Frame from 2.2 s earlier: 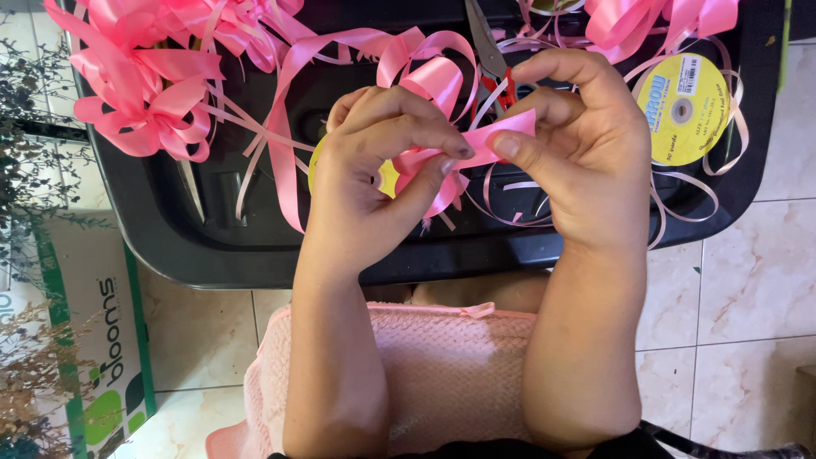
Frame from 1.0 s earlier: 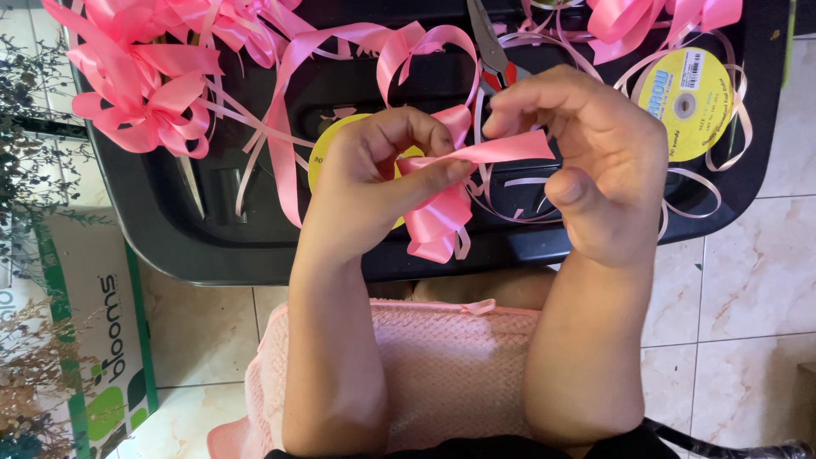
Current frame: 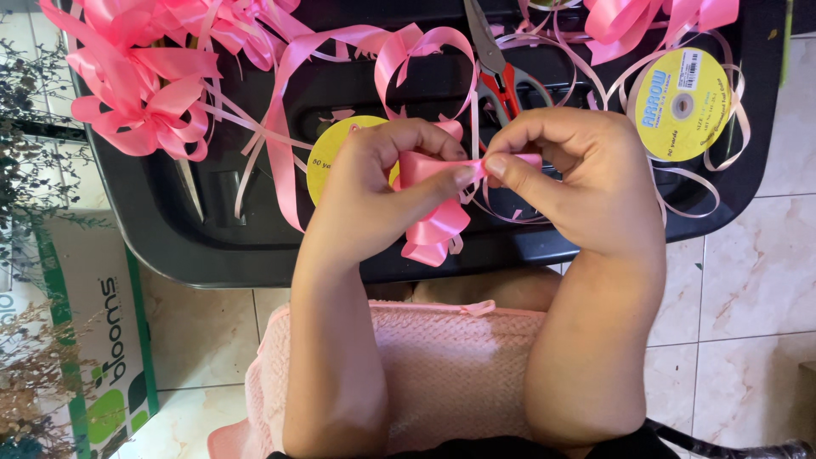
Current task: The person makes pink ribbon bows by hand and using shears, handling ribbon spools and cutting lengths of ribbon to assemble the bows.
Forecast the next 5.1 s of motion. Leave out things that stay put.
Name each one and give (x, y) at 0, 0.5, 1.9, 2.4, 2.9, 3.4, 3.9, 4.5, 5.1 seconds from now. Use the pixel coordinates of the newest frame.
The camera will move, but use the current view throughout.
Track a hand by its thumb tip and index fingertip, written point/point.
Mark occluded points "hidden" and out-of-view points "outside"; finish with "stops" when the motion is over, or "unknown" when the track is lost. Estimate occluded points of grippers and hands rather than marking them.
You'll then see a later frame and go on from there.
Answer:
pink ribbon bow: (433, 204) (412, 171) (397, 158) (400, 165) (409, 178) (408, 184) (405, 181) (439, 134) (477, 106)
red-handled scissors: (495, 74) (495, 74) (524, 106) (460, 191) (455, 184) (475, 184) (478, 182) (543, 89) (539, 85)
left hand: (478, 171)/(461, 175) (430, 135)/(427, 146) (399, 110)/(398, 122) (407, 110)/(411, 118) (419, 123)/(420, 127) (427, 132)/(425, 137) (421, 129)/(424, 124) (406, 134)/(377, 83) (428, 137)/(426, 140)
right hand: (487, 155)/(491, 163) (536, 106)/(533, 94) (521, 207)/(477, 120) (482, 274)/(440, 195) (481, 245)/(453, 186) (476, 220)/(471, 190) (472, 213)/(470, 190) (519, 119)/(554, 98) (531, 117)/(562, 87)

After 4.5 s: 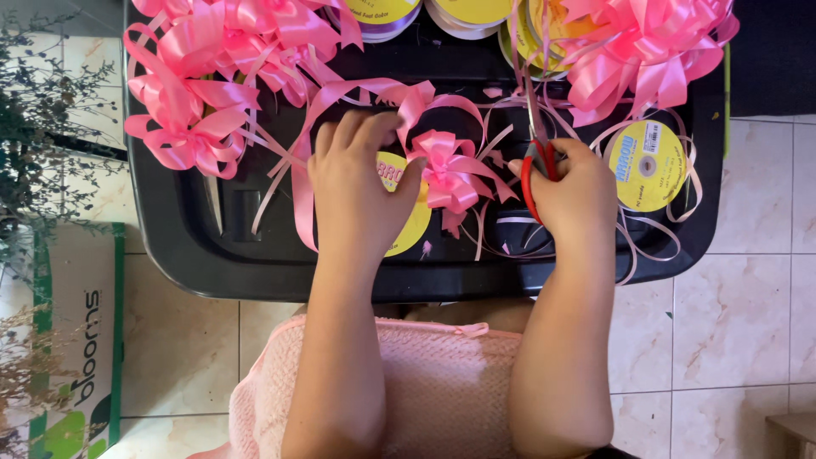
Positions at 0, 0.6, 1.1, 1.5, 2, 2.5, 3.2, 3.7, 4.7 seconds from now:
pink ribbon bow: (449, 172) (482, 152) (380, 178) (269, 72) hidden hidden hidden hidden hidden
red-handled scissors: (537, 143) (533, 140) (524, 152) (515, 145) (520, 141) (533, 141) stops
yellow spool of wide pink ribbon: (389, 207) (389, 207) (389, 207) (389, 207) (378, 201) (409, 172) (431, 199) (323, 136) (336, 124)
length of wide pink ribbon: (380, 88) (380, 88) (380, 88) (380, 88) (380, 88) (380, 88) (573, 155) (576, 84) (464, 206)
left hand: (420, 170)/(401, 127) (439, 174)/(439, 176) (359, 209)/(354, 207) (257, 133)/(274, 139) (362, 180)/(337, 156) (450, 220)/(392, 89) (409, 276)/(406, 107) (349, 179)/(248, 57) (378, 154)/(262, 59)
right hand: (513, 167)/(542, 152) (522, 166)/(549, 144) (509, 180)/(543, 151) (504, 175)/(540, 152) (511, 173)/(546, 147) (513, 143)/(508, 129) (668, 159)/(635, 193) (756, 145)/(729, 119) (500, 229)/(480, 205)

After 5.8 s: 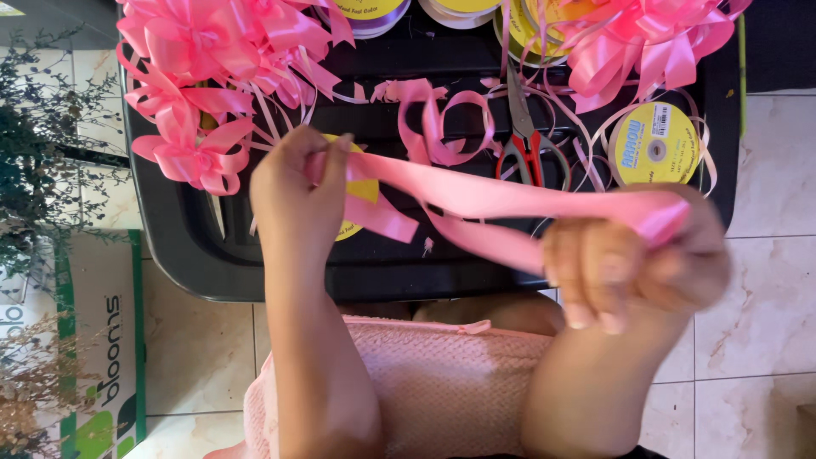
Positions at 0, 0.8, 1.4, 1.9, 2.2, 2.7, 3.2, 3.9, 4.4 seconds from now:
length of wide pink ribbon: (510, 198) (529, 151) (443, 205) (507, 182) (486, 181) (543, 171) (465, 160) (438, 155) (447, 139)
left hand: (343, 141)/(323, 177) (442, 177)/(439, 196) (418, 162)/(389, 199) (423, 180)/(440, 140) (467, 194)/(469, 137) (331, 141)/(336, 150) (426, 145)/(456, 118) (397, 138)/(418, 140) (434, 135)/(443, 139)
right hand: (663, 266)/(610, 282) (637, 166)/(588, 205) (462, 224)/(452, 207) (660, 273)/(636, 265) (519, 206)/(494, 238) (671, 242)/(630, 210) (488, 180)/(478, 183) (478, 200)/(472, 193) (459, 156)/(472, 171)

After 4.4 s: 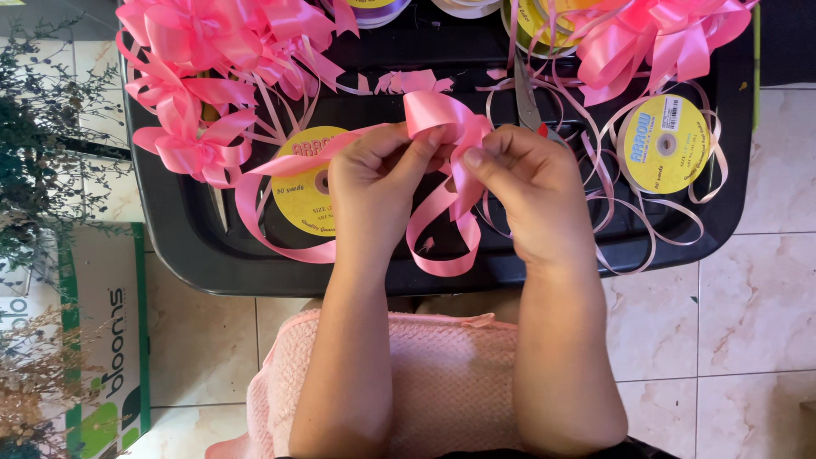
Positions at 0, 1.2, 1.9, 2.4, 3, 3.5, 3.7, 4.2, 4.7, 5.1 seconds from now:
length of wide pink ribbon: (453, 134) (467, 146) (457, 160) (455, 150) (464, 141) (461, 138) (463, 139) (479, 137) (477, 138) (488, 139)
left hand: (440, 130)/(449, 134) (466, 156)/(477, 154) (400, 130)/(421, 113) (429, 144)/(440, 145) (458, 146)/(465, 136) (448, 143)/(449, 149) (460, 144)/(455, 154) (472, 158)/(466, 158) (462, 149)/(469, 152) (456, 173)/(457, 178)
right hand: (465, 152)/(478, 167) (499, 139)/(500, 106) (497, 202)/(511, 193) (463, 181)/(468, 185) (481, 135)/(486, 160) (483, 151)/(479, 145) (485, 160)/(482, 146) (489, 139)/(493, 154) (478, 148)/(493, 143) (499, 135)/(515, 138)

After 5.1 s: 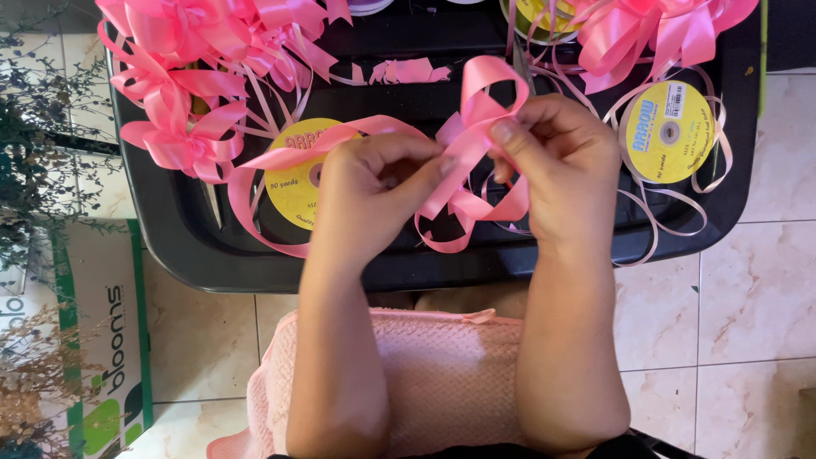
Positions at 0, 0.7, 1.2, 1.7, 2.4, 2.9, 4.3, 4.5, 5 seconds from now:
length of wide pink ribbon: (482, 128) (485, 121) (483, 118) (432, 121) (451, 125) (458, 130) (511, 251) (489, 163) (460, 129)
left hand: (449, 162)/(451, 168) (478, 139)/(479, 143) (471, 137)/(472, 143) (414, 118)/(414, 136) (429, 128)/(440, 128) (449, 143)/(455, 151) (492, 272)/(497, 272) (475, 180)/(474, 187) (454, 140)/(458, 142)
right hand: (494, 123)/(510, 126) (487, 130)/(501, 128) (493, 123)/(502, 119) (481, 158)/(478, 136) (481, 136)/(477, 145) (487, 136)/(468, 125) (547, 119)/(562, 58) (544, 112)/(571, 68) (472, 150)/(484, 106)

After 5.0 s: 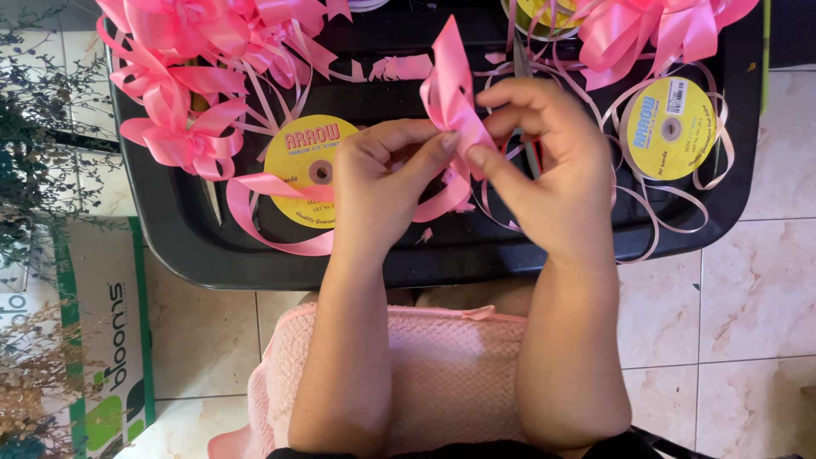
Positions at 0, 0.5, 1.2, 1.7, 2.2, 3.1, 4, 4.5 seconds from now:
length of wide pink ribbon: (459, 125) (444, 124) (410, 133) (399, 131) (456, 123) (465, 133) (519, 236) (462, 133)
left hand: (453, 136)/(457, 138) (391, 118)/(395, 131) (310, 100)/(309, 120) (354, 122)/(348, 124) (438, 138)/(443, 137) (430, 140)/(446, 144) (491, 264)/(493, 272) (453, 141)/(451, 140)
right hand: (471, 146)/(483, 102) (583, 124)/(625, 75) (564, 123)/(645, 31) (455, 171)/(445, 131) (471, 141)/(472, 143) (493, 143)/(483, 124) (567, 117)/(559, 65) (497, 153)/(535, 98)

